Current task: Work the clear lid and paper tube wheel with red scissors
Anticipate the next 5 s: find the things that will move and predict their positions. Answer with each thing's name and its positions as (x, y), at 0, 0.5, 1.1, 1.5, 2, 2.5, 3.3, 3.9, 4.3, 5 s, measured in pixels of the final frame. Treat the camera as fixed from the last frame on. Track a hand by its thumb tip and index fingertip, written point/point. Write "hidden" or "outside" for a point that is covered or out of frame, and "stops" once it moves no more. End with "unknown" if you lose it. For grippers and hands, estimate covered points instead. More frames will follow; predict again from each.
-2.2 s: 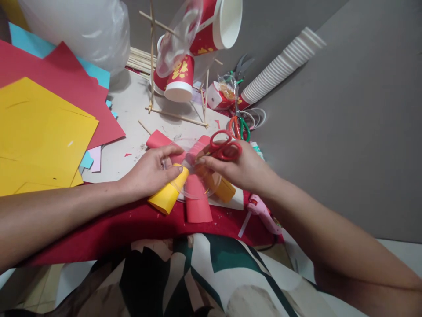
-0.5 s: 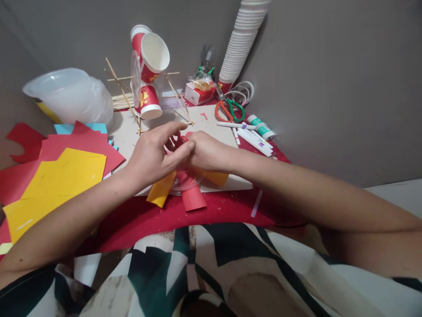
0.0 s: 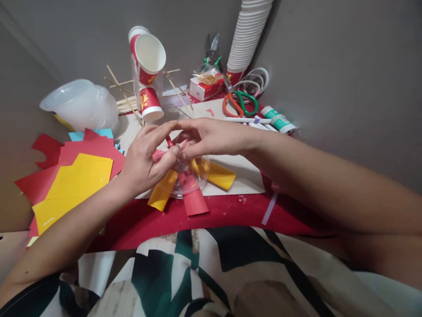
red-handled scissors: (171, 145) (176, 153) (185, 143) (189, 142) (180, 150) (179, 148) (188, 143) (181, 153) (176, 149) (181, 157)
clear lid wheel with red and yellow paper tubes: (187, 169) (187, 169) (175, 170) (180, 168) (184, 170) (172, 168) (174, 167) (173, 169) (173, 171) (171, 173)
left hand: (176, 148)/(181, 125) (183, 161)/(184, 120) (158, 172)/(155, 158) (179, 185)/(182, 177) (179, 185)/(183, 179) (162, 167)/(166, 163) (166, 171)/(161, 155) stops
right hand: (185, 157)/(162, 142) (175, 166)/(169, 151) (166, 156)/(175, 137) (185, 151)/(184, 129) (177, 158)/(178, 138) (177, 159)/(176, 139) (183, 151)/(178, 145) (176, 161)/(183, 163) (173, 157)/(179, 160) (174, 167)/(181, 169)

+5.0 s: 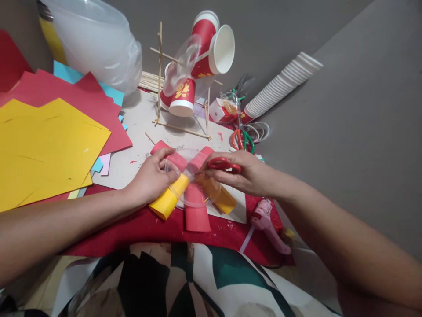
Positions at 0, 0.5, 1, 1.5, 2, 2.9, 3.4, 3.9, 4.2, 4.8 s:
red-handled scissors: (218, 166) (216, 160) (221, 156) (221, 158) (214, 158) (220, 156) (209, 157) (210, 173) (217, 158) (215, 170)
left hand: (182, 174)/(178, 152) (182, 174)/(177, 152) (181, 162)/(180, 141) (194, 190)/(201, 152) (195, 192)/(202, 156) (196, 193)/(201, 155) (196, 194)/(200, 159) stops
right hand: (206, 173)/(208, 178) (206, 162)/(212, 170) (208, 158)/(213, 168) (209, 157)/(212, 160) (203, 167)/(205, 169) (206, 158)/(216, 166) (201, 167)/(207, 171) (200, 182)/(201, 185) (200, 163)/(208, 170) (204, 179)/(204, 181)

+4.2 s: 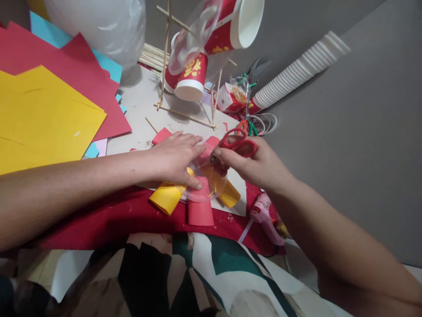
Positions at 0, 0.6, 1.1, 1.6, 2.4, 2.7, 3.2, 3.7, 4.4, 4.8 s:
red-handled scissors: (228, 149) (225, 162) (223, 161) (228, 149) (224, 160) (238, 158) (289, 153) (263, 160) (279, 162) (249, 151)
clear lid wheel with red and yellow paper tubes: (197, 171) (197, 172) (197, 173) (197, 171) (197, 171) (199, 170) (220, 175) (220, 175) (220, 175) (197, 167)
left hand: (199, 186)/(206, 148) (199, 187)/(204, 149) (199, 187)/(205, 150) (200, 186)/(205, 147) (198, 185)/(205, 148) (199, 184)/(207, 148) (252, 174)/(235, 176) (247, 172)/(222, 182) (243, 148)/(218, 139) (186, 159)/(176, 139)
right hand: (208, 154)/(216, 162) (212, 171)/(211, 173) (211, 164)/(215, 173) (210, 154)/(218, 163) (213, 166)/(217, 174) (224, 162)/(226, 173) (268, 150)/(258, 161) (275, 173)/(260, 160) (268, 180)/(270, 192) (245, 166)/(240, 173)

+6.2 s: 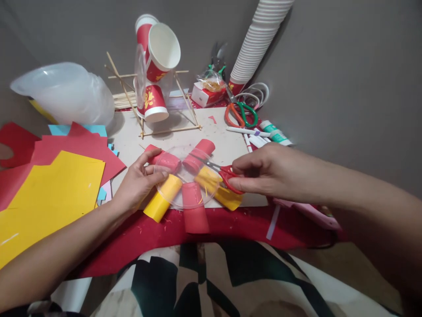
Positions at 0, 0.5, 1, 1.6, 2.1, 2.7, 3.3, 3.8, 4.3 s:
red-handled scissors: (221, 172) (224, 177) (222, 174) (218, 178) (208, 168) (208, 193) (165, 126) (251, 133) (208, 171)
clear lid wheel with red and yellow paper tubes: (185, 178) (185, 178) (187, 181) (185, 182) (178, 194) (178, 194) (178, 194) (178, 194) hidden
left hand: (173, 173)/(163, 153) (172, 178)/(167, 157) (174, 182)/(171, 160) (174, 184)/(173, 163) (153, 164)/(155, 157) (178, 201)/(173, 210) (147, 131)/(151, 169) (153, 179)/(155, 168) unknown
right hand: (227, 181)/(258, 186) (234, 184)/(255, 183) (234, 183)/(255, 180) (231, 188)/(246, 177) (216, 173)/(240, 174) (215, 214)/(244, 204) (173, 164)/(159, 134) (221, 127)/(227, 143) (184, 168)/(199, 181)

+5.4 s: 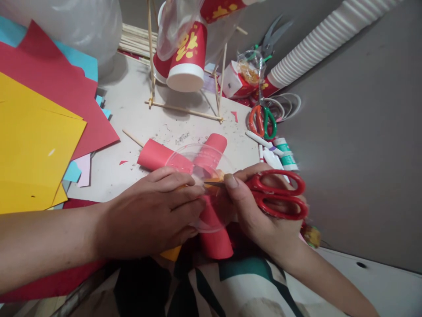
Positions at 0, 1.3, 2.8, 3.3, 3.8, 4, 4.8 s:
red-handled scissors: (256, 188) (243, 186) (240, 177) (248, 170) (230, 178) (243, 181) (239, 186)
clear lid wheel with red and yellow paper tubes: (198, 188) (198, 191) (201, 189) (199, 190) (192, 190) (193, 191) (190, 191)
left hand: (201, 221)/(206, 208) (187, 197)/(195, 183) (188, 189)/(183, 163) (188, 190)/(184, 163) (182, 191)/(183, 166) (183, 192)/(183, 165) (181, 196)/(184, 167)
right hand: (227, 178)/(231, 190) (215, 177)/(228, 194) (213, 190)/(232, 198) (211, 172)/(225, 187) (201, 184)/(218, 196) (211, 174)/(225, 195) (206, 180)/(221, 198)

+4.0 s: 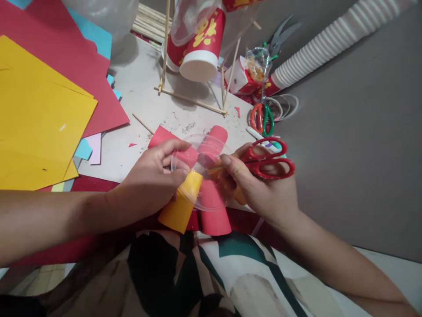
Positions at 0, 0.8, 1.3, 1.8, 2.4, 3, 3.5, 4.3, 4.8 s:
red-handled scissors: (251, 163) (247, 167) (242, 155) (246, 165) (251, 164) (248, 170) (249, 163) (245, 163) (249, 171)
right hand: (221, 157)/(232, 176) (216, 162)/(228, 178) (211, 169)/(220, 174) (217, 159)/(229, 181) (220, 158)/(223, 174) (218, 171)/(221, 179) (216, 169)/(221, 175) (208, 172)/(219, 178) (222, 161)/(225, 172)

